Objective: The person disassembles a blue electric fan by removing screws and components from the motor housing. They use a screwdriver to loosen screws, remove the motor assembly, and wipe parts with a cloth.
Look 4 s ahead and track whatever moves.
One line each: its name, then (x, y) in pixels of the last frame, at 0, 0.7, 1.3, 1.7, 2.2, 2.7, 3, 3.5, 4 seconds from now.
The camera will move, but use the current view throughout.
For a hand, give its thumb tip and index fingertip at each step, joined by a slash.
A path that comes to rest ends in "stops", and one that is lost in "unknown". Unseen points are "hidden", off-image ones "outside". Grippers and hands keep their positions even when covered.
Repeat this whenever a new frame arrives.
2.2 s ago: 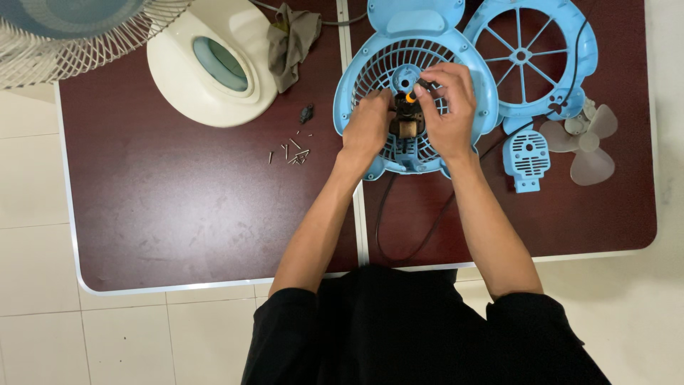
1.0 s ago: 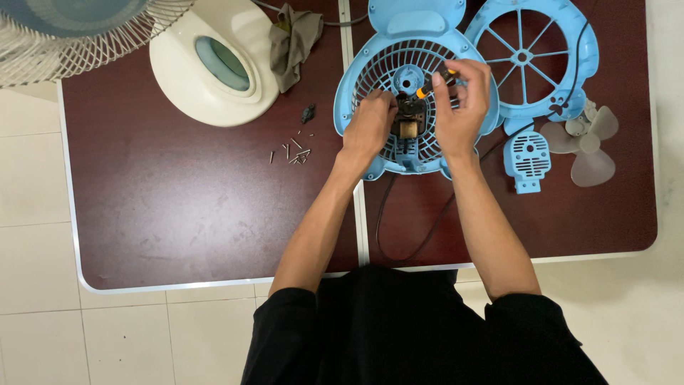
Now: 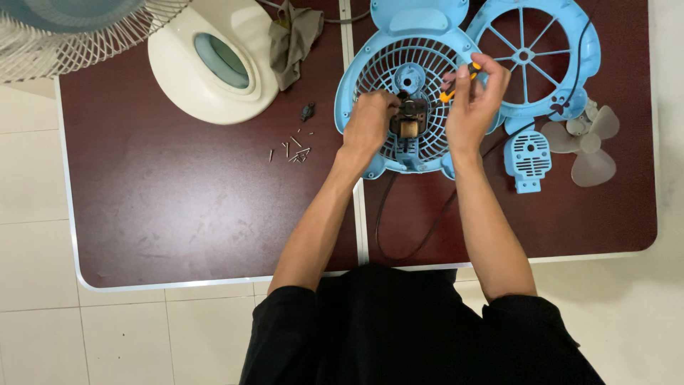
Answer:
orange and black screwdriver: (457, 83) (426, 105) stops
right hand: (463, 67)/(470, 56) (401, 122)/(415, 95) (406, 114)/(414, 95) stops

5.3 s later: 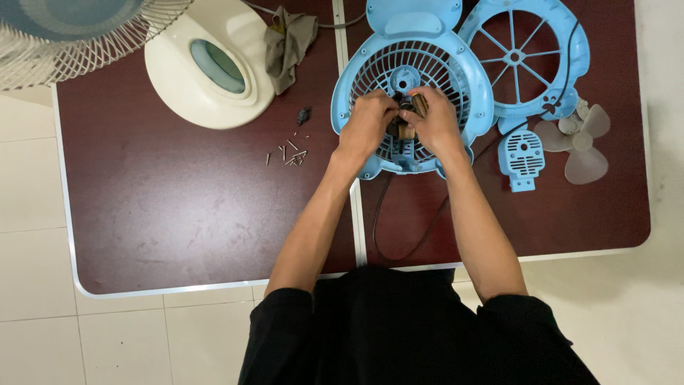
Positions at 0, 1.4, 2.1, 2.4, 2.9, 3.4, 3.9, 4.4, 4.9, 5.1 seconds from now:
orange and black screwdriver: (419, 104) (420, 87) (417, 97) (414, 97) (417, 88) (432, 98) (424, 108) hidden hidden hidden
right hand: (403, 115)/(411, 96) (415, 91)/(429, 66) (404, 97)/(417, 80) (401, 98)/(410, 79) (417, 89)/(421, 69) (418, 101)/(423, 84) (405, 118)/(408, 98) stops

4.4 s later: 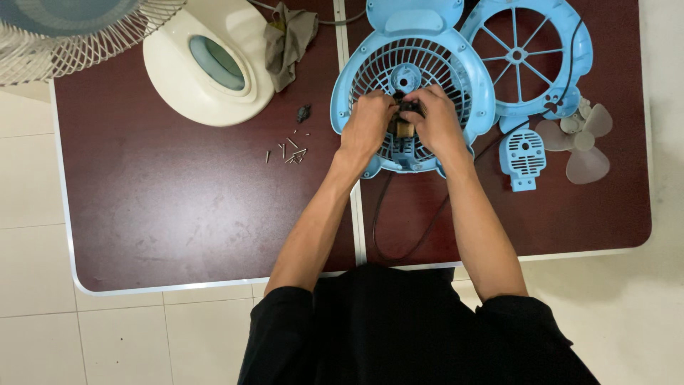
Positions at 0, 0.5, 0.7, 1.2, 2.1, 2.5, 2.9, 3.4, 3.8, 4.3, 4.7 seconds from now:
long silver screw: hidden hidden hidden hidden hidden hidden hidden hidden (404, 97) (412, 103) (394, 125)
left hand: (396, 107)/(392, 106) (390, 117)/(394, 106) (389, 108)/(397, 101) (396, 110)/(390, 108) (395, 113)/(394, 108) (396, 110)/(394, 106) (398, 109)/(390, 108) (398, 103)/(392, 102) (402, 101)/(399, 97) (406, 109)/(412, 99) (387, 133)/(392, 118)

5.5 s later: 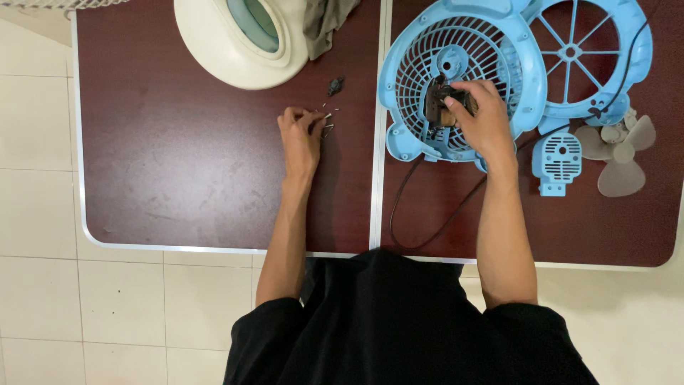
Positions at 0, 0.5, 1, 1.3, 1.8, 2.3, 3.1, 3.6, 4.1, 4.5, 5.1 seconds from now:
orange and black screwdriver: (470, 103) (470, 103) (481, 99) (488, 96) (501, 92) (538, 137) (467, 162) stops
black motor bearing bracket: (449, 94) (445, 93) (449, 95) (448, 96) (449, 95) (449, 95) (449, 95) (445, 92) (444, 91) (458, 83) (449, 95)
blue fan housing with grille: (457, 64) (454, 61) (451, 62) (449, 64) (448, 65) stops
left hand: (323, 122)/(321, 114) (342, 102)/(339, 94) (425, 111)/(428, 82) (440, 123)/(435, 91) (425, 136)/(438, 80) (420, 129)/(427, 78) (423, 127)/(425, 76) (422, 128)/(415, 54) (421, 129)/(424, 59) (421, 131)/(424, 65) (435, 105)/(437, 78)
right hand: (447, 102)/(451, 88) (444, 109)/(451, 84) (445, 109)/(443, 83) (443, 107)/(445, 85) (491, 73)/(503, 62) (545, 114)/(557, 113) (522, 117)/(536, 117) (440, 108)/(442, 76) (442, 102)/(444, 82) (456, 94)/(460, 77) (451, 108)/(456, 86)

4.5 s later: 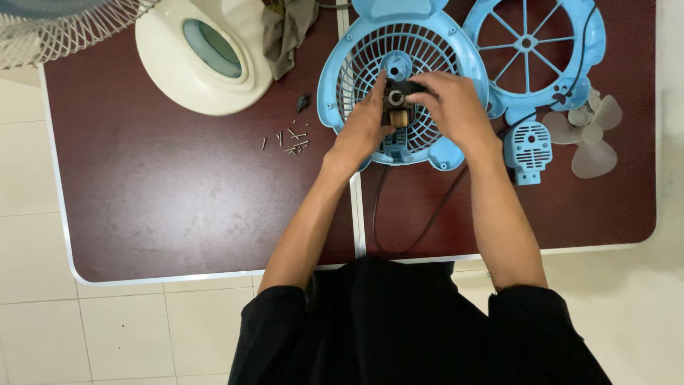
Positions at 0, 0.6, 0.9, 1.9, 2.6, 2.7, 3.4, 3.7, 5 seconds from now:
fan motor with copper coil: (398, 107) (390, 112) (390, 112) (388, 107) (393, 113) (396, 113) (407, 99) (400, 100) (412, 113)
black motor bearing bracket: (409, 88) (401, 100) (365, 109) (314, 115) stops
left hand: (389, 136)/(381, 73) (389, 111)/(388, 85) (358, 121)/(354, 100) (307, 113)/(300, 98) (366, 97)/(377, 67) (373, 106)/(379, 68) (387, 85)/(404, 83) (376, 82)/(395, 89) (385, 98)/(395, 99)
right hand: (411, 98)/(412, 81) (408, 111)/(408, 90) (385, 117)/(382, 92) (375, 126)/(399, 88) (382, 125)/(407, 93) (386, 121)/(409, 93) (391, 110)/(415, 75) (387, 137)/(408, 66) (396, 144)/(421, 85)

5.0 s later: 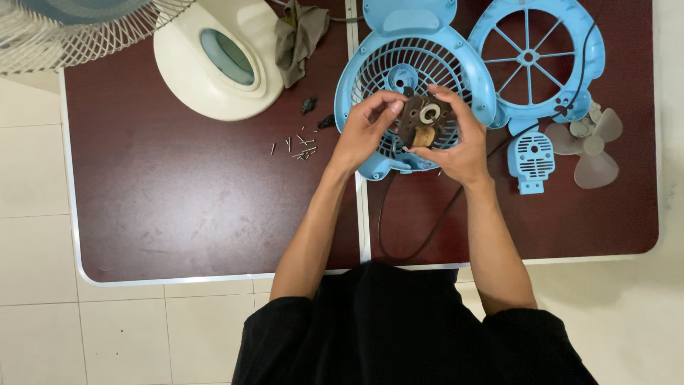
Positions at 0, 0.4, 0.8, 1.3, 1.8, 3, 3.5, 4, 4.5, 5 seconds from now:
fan motor with copper coil: (425, 121) (422, 125) (421, 126) (418, 110) (423, 112) (429, 113) (427, 118) (431, 120) (433, 116) (436, 110)
black motor bearing bracket: hidden hidden hidden hidden (409, 108) (415, 109) (414, 109) (421, 111) (419, 105) (367, 94)
left hand: (398, 105)/(407, 106) (400, 106)/(412, 101) (404, 111)/(425, 99) (408, 117)/(410, 84) (410, 124)/(415, 89) (412, 138)/(417, 92) (416, 127)/(416, 97) (421, 124)/(421, 99) (416, 121)/(419, 92) (366, 102)/(367, 78)
right hand: (407, 150)/(434, 94) (407, 154)/(435, 98) (405, 156)/(433, 97) (395, 138)/(423, 82) (406, 135)/(431, 85) (415, 140)/(431, 91) (440, 119)/(418, 106) (451, 110)/(417, 115) (449, 110)/(427, 99) (456, 105)/(428, 101)

